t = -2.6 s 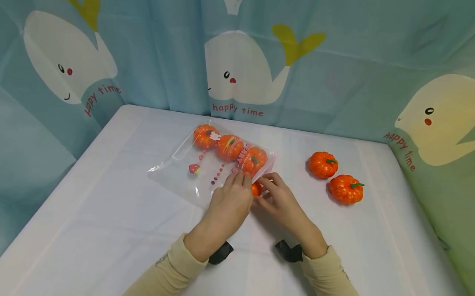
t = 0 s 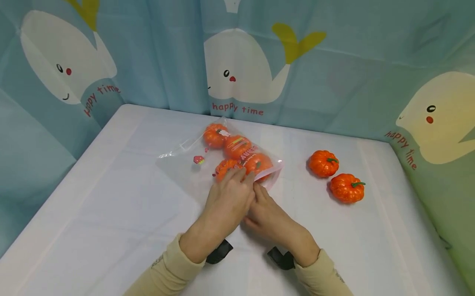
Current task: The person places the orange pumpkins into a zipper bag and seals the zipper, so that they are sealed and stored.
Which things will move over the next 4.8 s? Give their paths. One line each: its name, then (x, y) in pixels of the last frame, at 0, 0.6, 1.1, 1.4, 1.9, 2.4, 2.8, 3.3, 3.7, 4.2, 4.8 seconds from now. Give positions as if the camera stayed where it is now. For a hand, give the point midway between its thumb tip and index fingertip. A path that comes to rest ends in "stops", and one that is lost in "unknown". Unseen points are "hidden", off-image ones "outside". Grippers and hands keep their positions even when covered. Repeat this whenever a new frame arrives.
small orange pumpkin: (347, 188) (347, 188) (347, 188) (345, 186) (344, 186) (343, 185) (337, 187) (328, 187) (315, 186) (293, 187) (269, 194)
left hand: (251, 183) (246, 184) (247, 184) (246, 182) (243, 181) (246, 181) (243, 190) (241, 191) (242, 190) stops
right hand: (243, 205) (270, 197) (313, 182) (335, 177) (340, 183) (342, 184) (336, 185) (326, 185) (313, 184) (292, 187) (266, 194)

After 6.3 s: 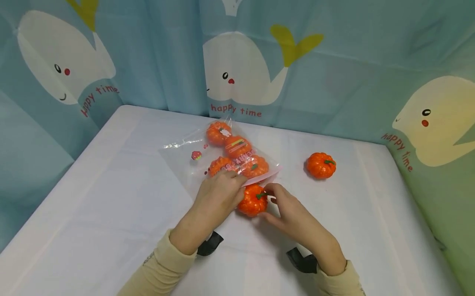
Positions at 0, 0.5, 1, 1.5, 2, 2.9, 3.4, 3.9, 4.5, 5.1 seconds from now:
small orange pumpkin: (252, 200) (250, 201) (244, 197) (241, 194) (238, 188) (231, 180) (225, 175) (221, 172) stops
right hand: (261, 204) (261, 218) (246, 216) (242, 220) (239, 222) (237, 219) (237, 214) (250, 207) (295, 188) (321, 167)

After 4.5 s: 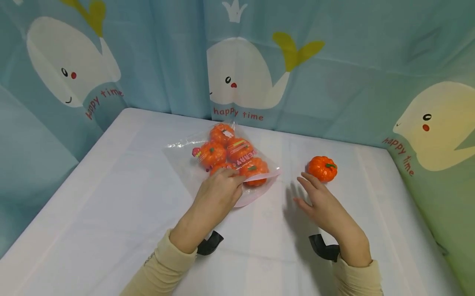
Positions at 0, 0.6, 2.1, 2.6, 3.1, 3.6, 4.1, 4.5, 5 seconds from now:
small orange pumpkin: (322, 169) (321, 169) (306, 185) (302, 184) (293, 186) (276, 194) (251, 200) (246, 200) (249, 202)
right hand: (296, 190) (322, 170) (308, 183) (303, 185) (293, 188) (275, 197) (250, 207) (245, 210) (251, 220)

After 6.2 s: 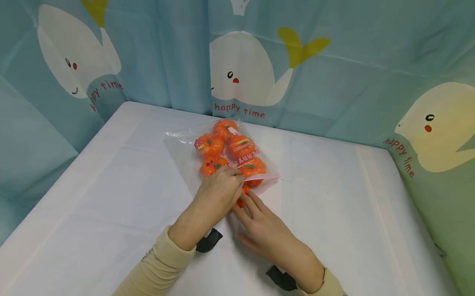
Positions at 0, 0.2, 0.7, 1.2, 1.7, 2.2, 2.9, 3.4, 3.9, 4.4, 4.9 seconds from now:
clear zipper bag with pink print: (222, 160) (222, 159) (222, 159) (224, 159) (224, 159) (227, 159) (229, 160) (229, 161) (229, 160) (228, 159) (241, 157)
small orange pumpkin: (210, 146) (210, 146) (210, 146) (210, 146) (210, 146) (210, 146) (210, 146) (210, 146) (210, 146) (209, 134) (217, 142)
small orange pumpkin: (215, 168) (215, 168) (215, 168) (215, 168) (215, 168) (215, 168) (215, 168) (215, 168) (215, 168) (211, 158) (224, 160)
small orange pumpkin: (240, 195) (242, 191) (241, 191) (238, 185) hidden hidden (230, 181) (230, 181) (230, 181) (229, 181) (241, 169)
small orange pumpkin: (226, 131) (226, 131) (226, 131) (226, 131) (226, 131) (226, 131) (226, 131) (226, 131) (226, 131) (235, 131) (243, 138)
small orange pumpkin: (241, 147) (241, 147) (241, 147) (241, 147) (241, 147) (241, 147) (241, 147) (241, 147) (241, 147) (248, 149) (266, 148)
small orange pumpkin: (252, 170) (252, 170) (252, 170) (252, 170) (252, 170) (252, 170) (252, 170) (252, 170) (252, 170) (258, 172) (275, 163)
left hand: (242, 184) (242, 184) (242, 185) (241, 187) (241, 185) (243, 183) (234, 191) (213, 203) (211, 193) (208, 195) (203, 174)
right hand: (234, 220) (238, 214) (234, 220) (233, 215) (231, 215) (233, 214) (265, 199) (285, 187) (281, 182) (282, 180) (304, 169)

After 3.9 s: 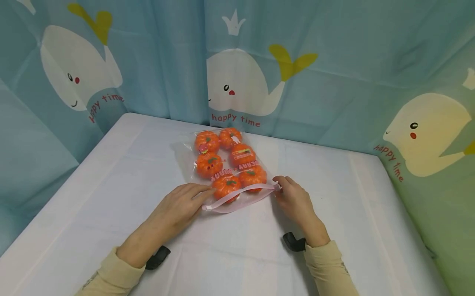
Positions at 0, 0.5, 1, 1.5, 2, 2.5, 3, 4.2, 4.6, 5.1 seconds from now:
clear zipper bag with pink print: (226, 168) (224, 167) (236, 164) (255, 160) (259, 176) (258, 178) (259, 176) (254, 180) stops
small orange pumpkin: (207, 143) (207, 144) (212, 150) (223, 179) (237, 214) (235, 214) (235, 213) hidden hidden hidden
small orange pumpkin: (209, 165) (209, 165) (218, 164) (228, 173) (237, 192) (235, 193) (234, 193) (230, 200) stops
small orange pumpkin: (226, 187) (226, 188) (237, 175) (250, 161) (252, 159) (251, 162) (252, 162) (243, 171) stops
small orange pumpkin: (230, 139) (229, 141) (236, 149) (253, 185) (273, 227) (268, 228) (266, 226) hidden hidden hidden
small orange pumpkin: (242, 156) (243, 157) (257, 156) (270, 175) (287, 198) (286, 202) (285, 202) hidden hidden hidden
small orange pumpkin: (252, 178) (252, 179) (268, 170) (291, 161) (295, 167) (295, 171) (295, 172) hidden (298, 172) (299, 171)
left hand: (209, 199) (205, 201) (201, 181) (199, 149) (210, 139) (211, 142) (213, 143) (221, 152) stops
right hand: (276, 188) (276, 186) (296, 175) (325, 154) (328, 149) (332, 146) (295, 132) (216, 143) stops

